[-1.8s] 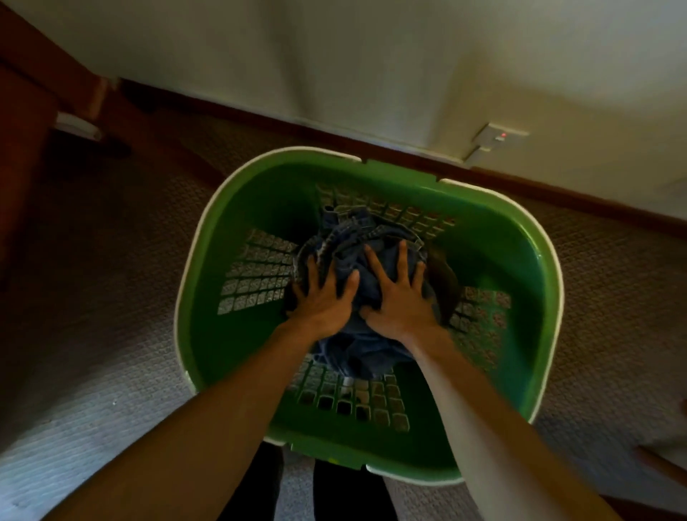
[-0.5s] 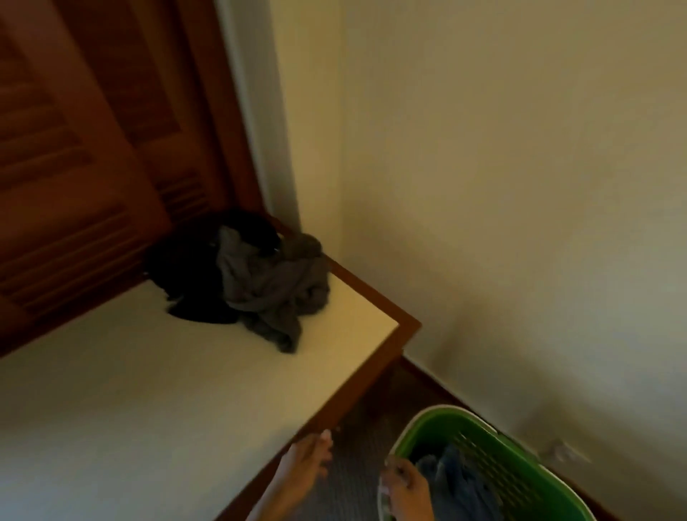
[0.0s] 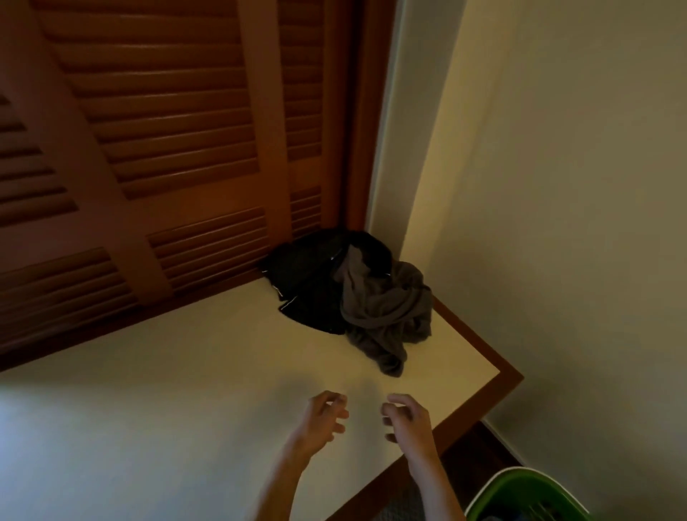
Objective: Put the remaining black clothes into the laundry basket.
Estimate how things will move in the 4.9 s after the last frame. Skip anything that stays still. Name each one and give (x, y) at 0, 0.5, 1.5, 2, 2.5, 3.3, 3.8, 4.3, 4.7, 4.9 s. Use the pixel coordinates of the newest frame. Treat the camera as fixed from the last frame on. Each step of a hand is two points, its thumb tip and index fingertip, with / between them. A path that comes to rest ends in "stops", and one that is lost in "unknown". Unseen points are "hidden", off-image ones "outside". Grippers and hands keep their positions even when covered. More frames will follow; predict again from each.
black track pants: (311, 279) (313, 266) (289, 311) (197, 405) (208, 415) (209, 402) (209, 402) (209, 402) (223, 409) (221, 418)
dark gray shirt: (384, 307) (382, 304) (390, 326) (390, 326) (388, 326) (363, 350) (352, 285) (327, 355) (328, 366) (325, 374)
left hand: (344, 399)/(347, 404) (331, 287)/(331, 286) (291, 303)/(284, 308) (206, 402)/(159, 389) (275, 416)/(239, 369) (352, 357)/(339, 324) (349, 283)/(342, 261) (327, 331)/(297, 333) (256, 370)/(217, 353) (237, 409)/(166, 399)
right hand: (384, 406)/(383, 402) (391, 300)/(412, 298) (292, 309)/(286, 311) (219, 419)/(217, 421) (340, 391)/(343, 371) (366, 336)/(370, 328) (371, 274)/(380, 260) (342, 362)/(339, 336) (303, 361)/(310, 332) (283, 379)/(303, 335)

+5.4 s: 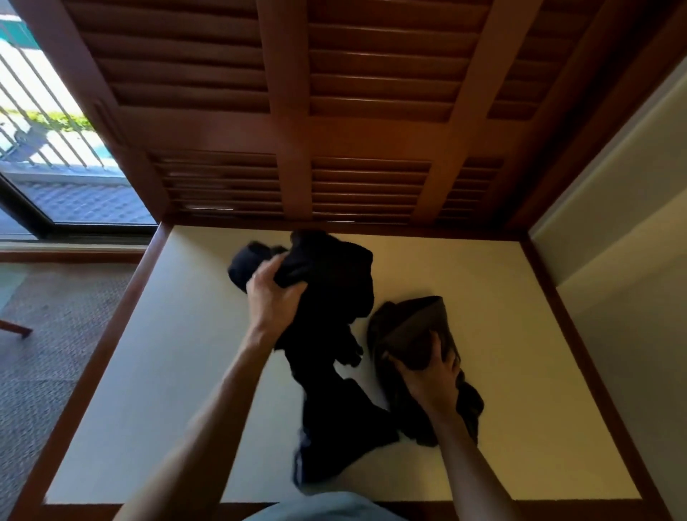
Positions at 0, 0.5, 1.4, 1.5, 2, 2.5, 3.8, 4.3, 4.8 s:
black track pants: (320, 322) (297, 346) (315, 379) (322, 384) (339, 377) (452, 428) outside outside outside
dark gray shirt: (421, 360) (417, 364) (401, 364) (400, 367) (410, 386) outside hidden hidden hidden
left hand: (301, 282)/(294, 257) (269, 410)/(275, 371) (353, 350)/(325, 324) (355, 347)/(331, 328) (379, 339)/(366, 333) (568, 453)/(553, 412) outside outside outside
right hand: (388, 355)/(433, 331) (392, 354)/(434, 331) (362, 361)/(398, 328) (369, 355)/(400, 333) (429, 361)/(435, 350) outside outside outside outside

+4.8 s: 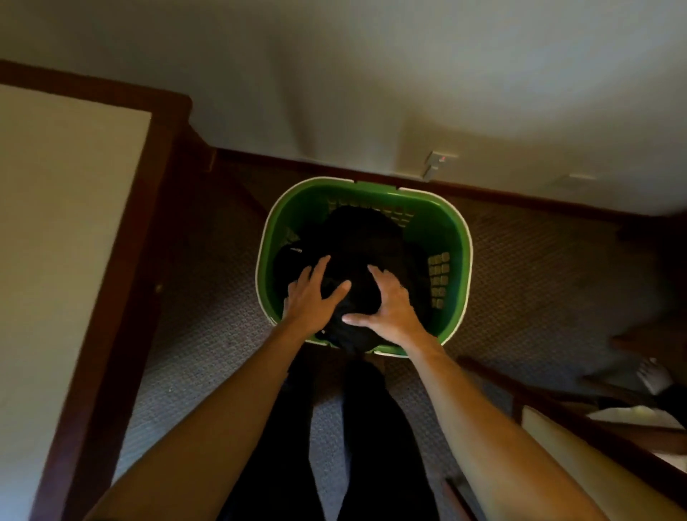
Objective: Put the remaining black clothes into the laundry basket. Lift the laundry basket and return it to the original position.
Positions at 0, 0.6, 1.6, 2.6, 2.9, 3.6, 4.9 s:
left hand: (350, 283)/(327, 255) (360, 284)/(344, 248) (350, 284)/(362, 242) (347, 286)/(346, 247) (348, 309)/(332, 262) (351, 262)/(354, 222) (295, 270)/(266, 247)
right hand: (344, 319)/(369, 267) (351, 295)/(369, 254) (356, 282)/(369, 246) (360, 288)/(385, 253) (361, 307)/(388, 274) (347, 262)/(363, 227) (439, 300)/(459, 295)

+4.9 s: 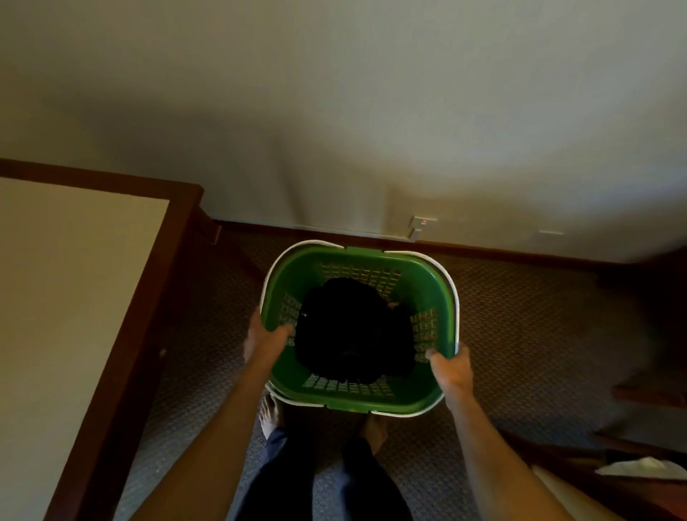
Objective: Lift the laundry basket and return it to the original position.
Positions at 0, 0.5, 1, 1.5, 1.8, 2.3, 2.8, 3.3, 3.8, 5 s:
green laundry basket: (360, 329) (354, 331) (348, 321) (353, 317) (355, 341) (291, 462) outside outside outside hidden
left hand: (291, 330)/(264, 310) (362, 330)/(350, 331) (352, 276)/(362, 306) (339, 275)/(343, 306) (324, 313)/(331, 352) (217, 483)/(264, 510) outside outside unknown
right hand: (428, 353)/(447, 347) (392, 334)/(392, 334) (398, 273)/(385, 292) (385, 275)/(374, 303) (388, 302)/(388, 339) (282, 386)/(315, 423) outside outside outside unknown

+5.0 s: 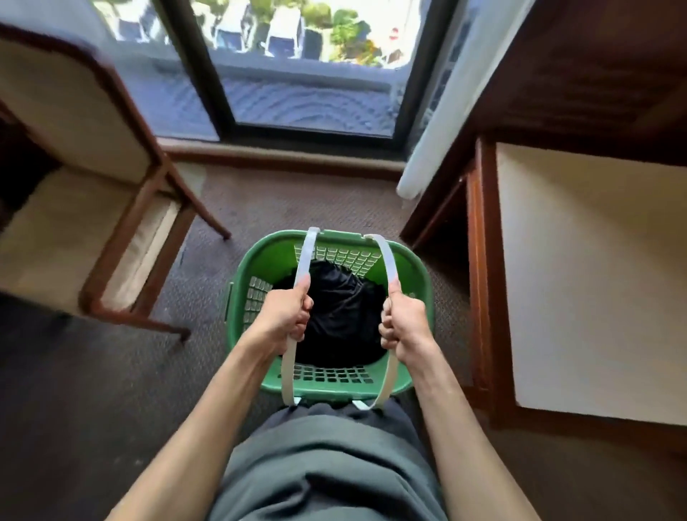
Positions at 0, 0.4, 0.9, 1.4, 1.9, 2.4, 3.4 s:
green laundry basket: (331, 315) (366, 258) (384, 248) (395, 261) (400, 280) (388, 286) (382, 260)
left hand: (308, 272)/(303, 305) (368, 211)/(351, 226) (424, 214)/(405, 208) (426, 231)/(407, 227) (417, 212)/(427, 197) (392, 226)/(389, 215) (361, 203)/(361, 192)
right hand: (394, 278)/(394, 310) (432, 261)/(417, 281) (446, 300)/(417, 297) (435, 302)/(409, 297) (421, 362)/(413, 363) (392, 355)/(393, 366) (380, 324)/(379, 331)

